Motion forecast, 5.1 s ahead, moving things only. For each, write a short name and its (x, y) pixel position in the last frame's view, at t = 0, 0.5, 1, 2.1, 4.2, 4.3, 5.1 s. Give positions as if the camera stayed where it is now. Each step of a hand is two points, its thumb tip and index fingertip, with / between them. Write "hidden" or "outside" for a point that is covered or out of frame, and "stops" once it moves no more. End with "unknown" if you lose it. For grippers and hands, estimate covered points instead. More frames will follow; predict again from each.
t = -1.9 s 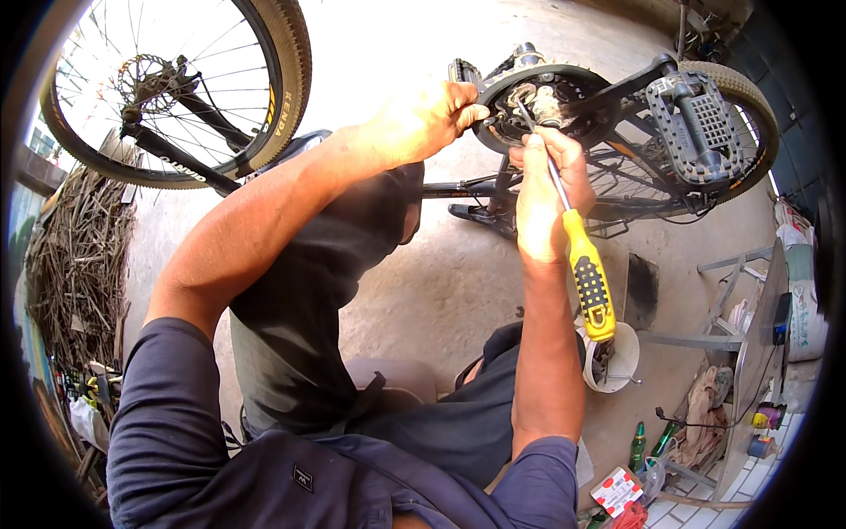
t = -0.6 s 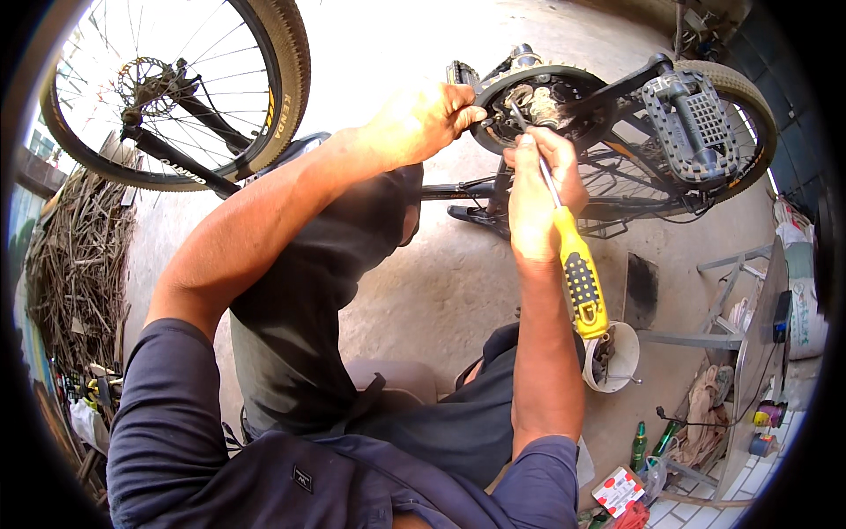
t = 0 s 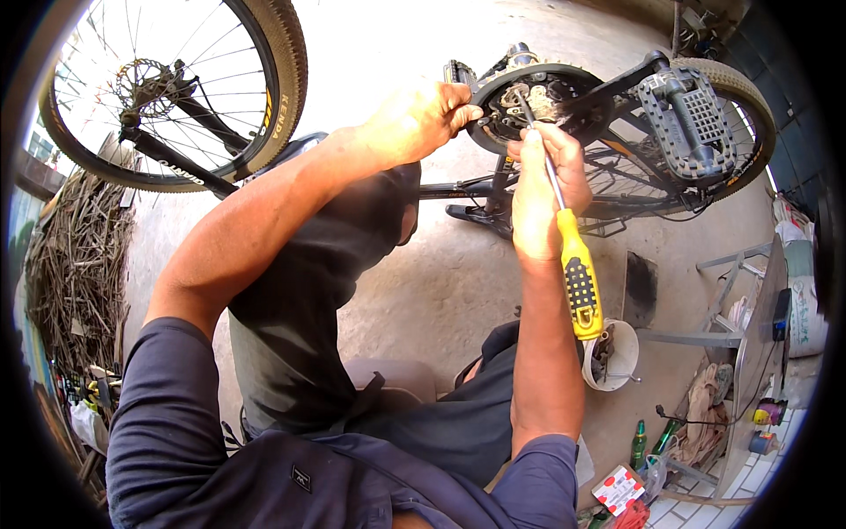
yellow-handled screwdriver: (570, 229) (570, 228) (570, 227) (584, 214) (590, 218) (587, 217) (587, 224)
left hand: (479, 111)/(457, 117) (480, 110)/(453, 117) (479, 110)/(455, 117) (479, 111)/(459, 116) (478, 109)/(456, 116) (478, 110)/(456, 116) (461, 110)/(445, 112)

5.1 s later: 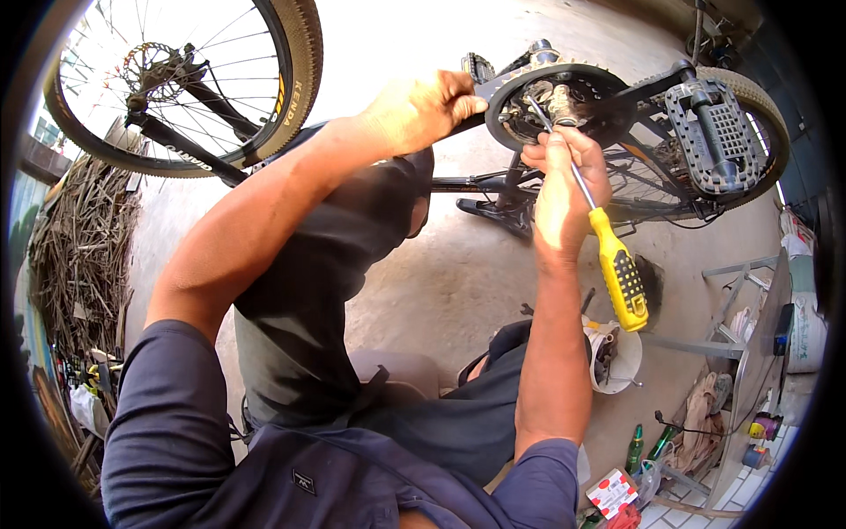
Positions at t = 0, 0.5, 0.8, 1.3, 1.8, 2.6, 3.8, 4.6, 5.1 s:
yellow-handled screwdriver: (604, 229) (604, 230) (595, 220) (630, 207) (649, 195) (667, 194) (653, 138) (650, 134) (672, 150)
left hand: (483, 105)/(466, 105) (494, 107)/(480, 106) (498, 109)/(482, 108) (501, 110)/(484, 110) (501, 110)/(483, 107) (499, 117)/(489, 112) (503, 117)/(484, 112) stops
right hand: (553, 138)/(553, 129) (554, 141)/(556, 132) (547, 133)/(550, 126) (556, 129)/(556, 120) (560, 117)/(559, 115) (570, 108)/(572, 112) (552, 94)/(547, 106) (560, 93)/(557, 106) (574, 88)/(567, 100)

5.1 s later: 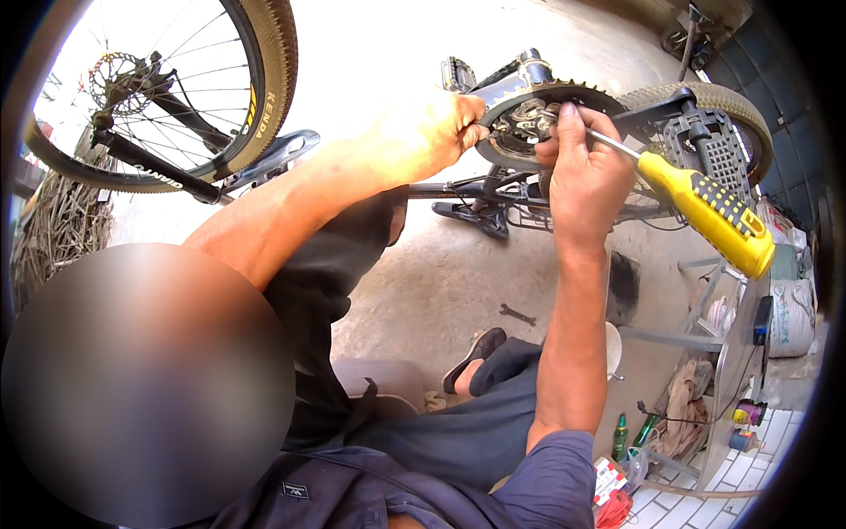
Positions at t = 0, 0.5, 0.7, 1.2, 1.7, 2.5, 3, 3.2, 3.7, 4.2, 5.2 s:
yellow-handled screwdriver: (661, 172) (513, 225) (513, 219) (480, 210) (496, 229) (513, 233) (544, 239) (555, 228) (545, 244) (535, 234) (506, 245)
left hand: (482, 131)/(465, 128) (480, 135)/(466, 133) (482, 134)/(465, 134) (476, 132)/(454, 132) (476, 131)/(456, 129) (481, 129)/(461, 129) (457, 154)/(453, 143) (407, 243)/(398, 234) (437, 175)/(421, 165) (479, 139)/(457, 130) (473, 131)/(452, 128)
right hand: (565, 107)/(556, 117) (517, 139)/(521, 126) (522, 134)/(532, 123) (506, 138)/(514, 129) (507, 149)/(510, 138) (521, 154)/(530, 146) (535, 150)/(537, 137) (539, 150)/(540, 134) (530, 143)/(539, 131) (545, 145)/(551, 133) (523, 147)/(529, 132)

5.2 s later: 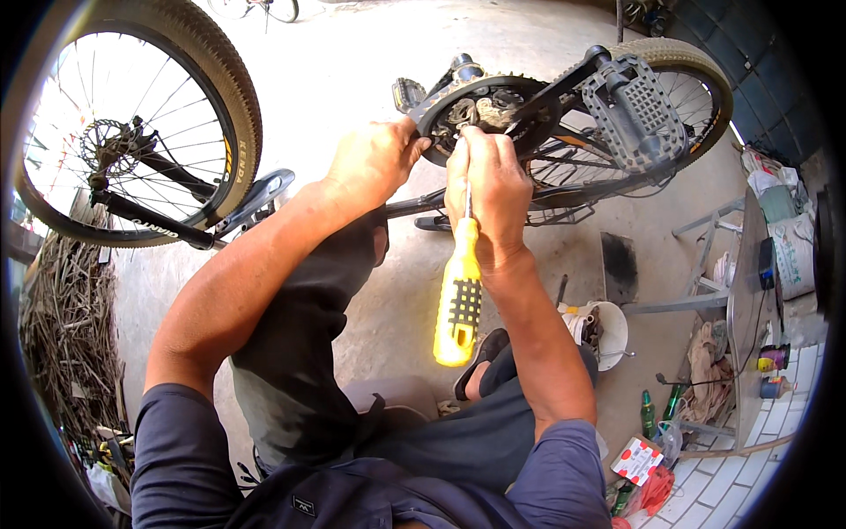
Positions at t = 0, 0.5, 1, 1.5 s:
yellow-handled screwdriver: (467, 238) (486, 235) (492, 236) (496, 236)
right hand: (464, 145)/(466, 131) (475, 142)/(478, 127) (485, 143)/(488, 127) (488, 137)/(489, 122)

